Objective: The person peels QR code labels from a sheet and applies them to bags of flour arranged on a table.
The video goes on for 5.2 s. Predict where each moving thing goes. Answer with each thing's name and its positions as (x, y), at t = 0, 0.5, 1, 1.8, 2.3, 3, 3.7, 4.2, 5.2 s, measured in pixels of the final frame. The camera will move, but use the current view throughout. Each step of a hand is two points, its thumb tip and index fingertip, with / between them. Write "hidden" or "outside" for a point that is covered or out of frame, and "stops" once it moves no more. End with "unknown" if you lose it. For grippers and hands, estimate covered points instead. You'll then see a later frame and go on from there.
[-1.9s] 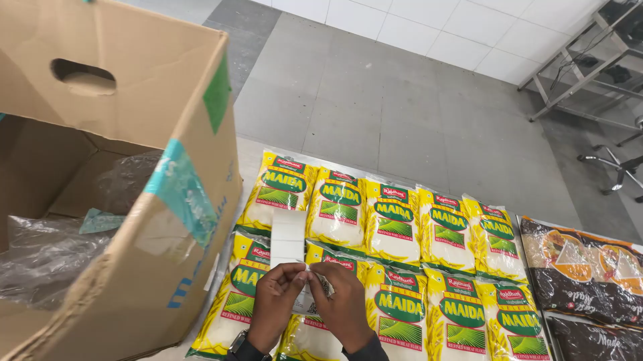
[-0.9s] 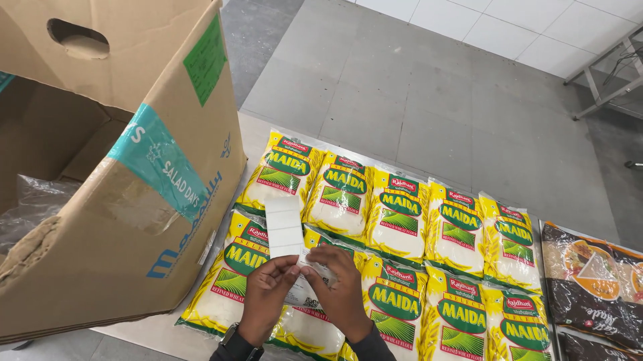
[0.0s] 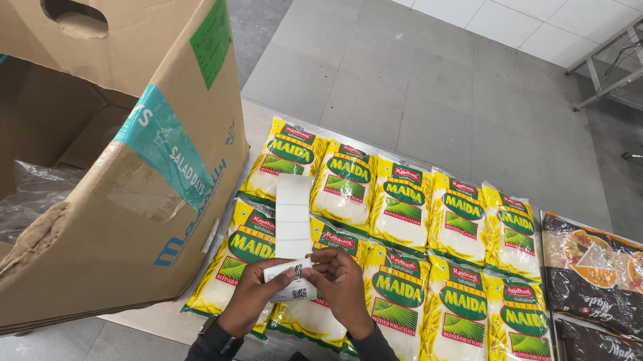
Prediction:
white label backing strip: (293, 233) (277, 228) (270, 233) (271, 227) (280, 229) (286, 230) (340, 292) (367, 268) (367, 268)
QR code label: (287, 272) (283, 274) (285, 272) (290, 279) (299, 290) (308, 293) (355, 275) (312, 232) (284, 185)
left hand: (291, 275)/(298, 264) (288, 271)/(296, 268) (293, 275)/(303, 265) (305, 291)/(304, 250) (277, 261)/(304, 272) (283, 271)/(286, 266) (354, 360)/(368, 355) (268, 213)/(292, 219) (274, 181)/(275, 178)
right hand: (307, 272)/(313, 258) (305, 273)/(306, 264) (307, 269)/(310, 262) (309, 265)/(311, 262) (315, 273)/(317, 270) (327, 300)/(328, 295) (380, 306)/(377, 299) (340, 236)/(338, 239) (297, 191)/(309, 182)

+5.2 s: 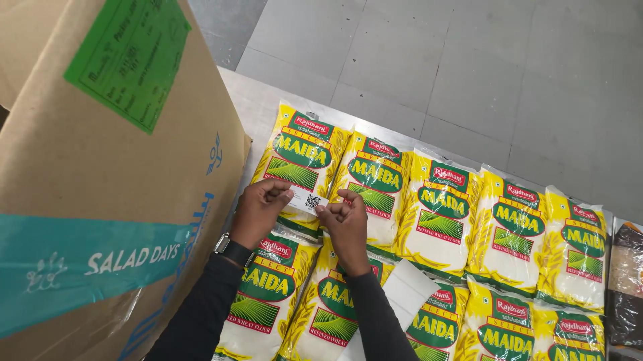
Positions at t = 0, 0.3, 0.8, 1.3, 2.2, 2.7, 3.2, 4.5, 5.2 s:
left hand: (292, 194)/(292, 189) (291, 195)/(289, 194) (287, 196)/(284, 196) (289, 197)/(286, 196) (289, 196)/(286, 197) (290, 196)/(286, 198) (278, 189)/(274, 188) (277, 219)/(264, 187) (308, 233)/(291, 187)
right hand: (320, 207)/(335, 195) (322, 205)/(322, 204) (318, 209)/(319, 206) (321, 208)/(324, 205) (320, 208)/(323, 206) (318, 207)/(323, 206) (322, 208)/(330, 207) (314, 236)/(337, 202) (310, 237)/(328, 204)

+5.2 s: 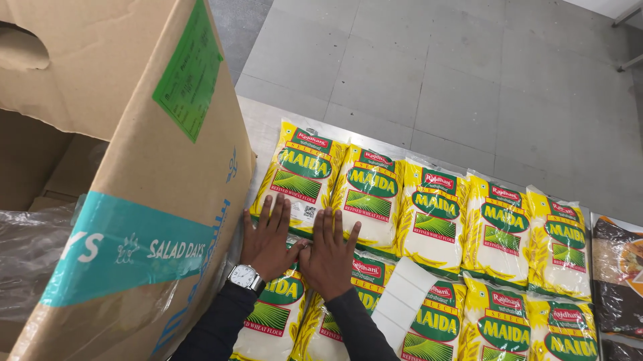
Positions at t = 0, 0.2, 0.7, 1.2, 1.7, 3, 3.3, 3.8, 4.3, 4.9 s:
white label backing strip: (399, 302) (399, 302) (399, 302) (399, 302) (399, 302) (399, 302) (399, 302) (377, 333) (369, 323) (382, 327)
left hand: (305, 241)/(286, 198) (297, 239)/(261, 201) (297, 240)/(295, 206) (287, 246)/(271, 209) (292, 242)/(294, 206) (310, 243)/(295, 197) (302, 243)/(279, 198) (340, 340)/(326, 310) outside/(327, 352) outside/(357, 327)
right hand: (306, 244)/(322, 212) (308, 246)/(328, 213) (297, 242)/(306, 209) (298, 244)/(329, 215) (281, 252)/(311, 213) (293, 244)/(327, 209) (298, 242)/(331, 210) (425, 302)/(433, 291) outside outside/(397, 348)

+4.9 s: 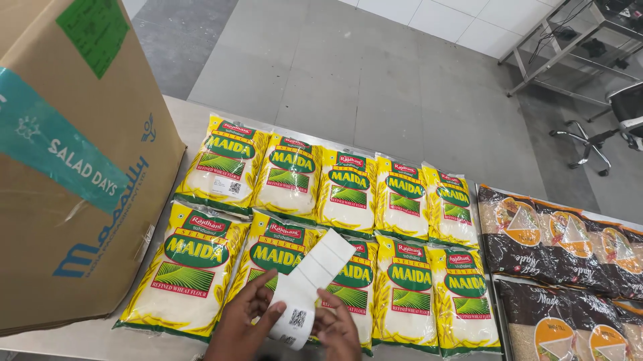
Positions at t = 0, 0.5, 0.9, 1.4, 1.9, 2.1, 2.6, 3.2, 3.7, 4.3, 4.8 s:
white label backing strip: (306, 281) (307, 274) (301, 269) (297, 269) (301, 268) (301, 268) (301, 269) (304, 268) (305, 272) stops
QR code label: (292, 316) (306, 294) (297, 287) (291, 293) (290, 294) (291, 294) (290, 296) (293, 293) (294, 295) (292, 292) (292, 297)
left hand: (283, 308)/(277, 275) (302, 310)/(303, 277) (298, 306)/(283, 247) (301, 306)/(304, 272) (303, 308)/(308, 274) (303, 307)/(307, 272) (302, 311)/(306, 269) (300, 320)/(308, 263) (301, 317)/(309, 266) (297, 312)/(297, 253) (296, 316)/(293, 255)
right hand: (316, 330)/(317, 292) (328, 281)/(335, 265) (324, 290)/(328, 267) (322, 290)/(323, 276) (321, 291)/(322, 276) (319, 294)/(322, 277) (319, 292)/(321, 277) (321, 289)/(323, 273) (319, 290)/(324, 281) (314, 294)/(317, 291) (312, 301)/(316, 299)

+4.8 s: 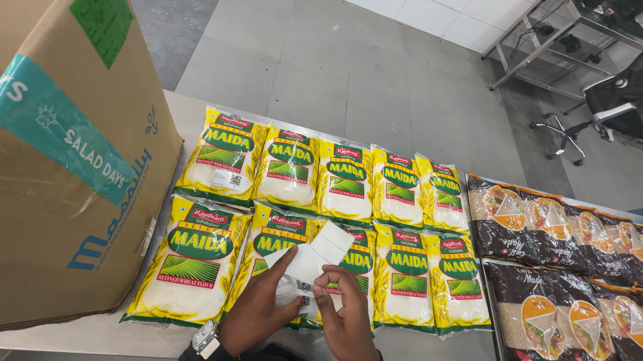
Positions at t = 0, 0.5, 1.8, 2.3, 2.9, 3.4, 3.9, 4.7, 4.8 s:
white label backing strip: (310, 262) (297, 264) (298, 248) stops
QR code label: (296, 285) (311, 262) (287, 191) (294, 183) stops
left hand: (300, 303)/(296, 245) (288, 305)/(286, 252) (278, 205)/(277, 207) (284, 194)/(280, 195) stops
right hand: (316, 288)/(319, 286) (318, 284)/(320, 281) (300, 203)/(308, 190) (309, 196)/(321, 186) (309, 201)/(317, 194) stops

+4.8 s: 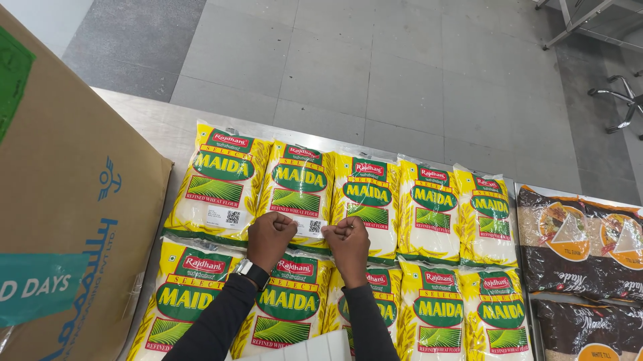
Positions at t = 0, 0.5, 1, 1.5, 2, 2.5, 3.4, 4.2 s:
white label backing strip: (313, 349) (313, 349) (313, 349) (313, 349) (313, 349) (313, 349) (313, 349) (295, 358)
left hand: (296, 224)/(291, 225) (301, 244)/(304, 220) (301, 255)/(289, 216) (303, 249)/(292, 208) (306, 254)/(294, 213) (302, 249)/(293, 210) (306, 252)/(287, 220) (196, 350)/(205, 331)
right hand: (325, 228)/(339, 227) (319, 245)/(326, 223) (309, 249)/(340, 223) (301, 243)/(331, 215) (289, 256)/(308, 217) (293, 246)/(314, 213) (306, 249)/(336, 220) (314, 340)/(319, 326)

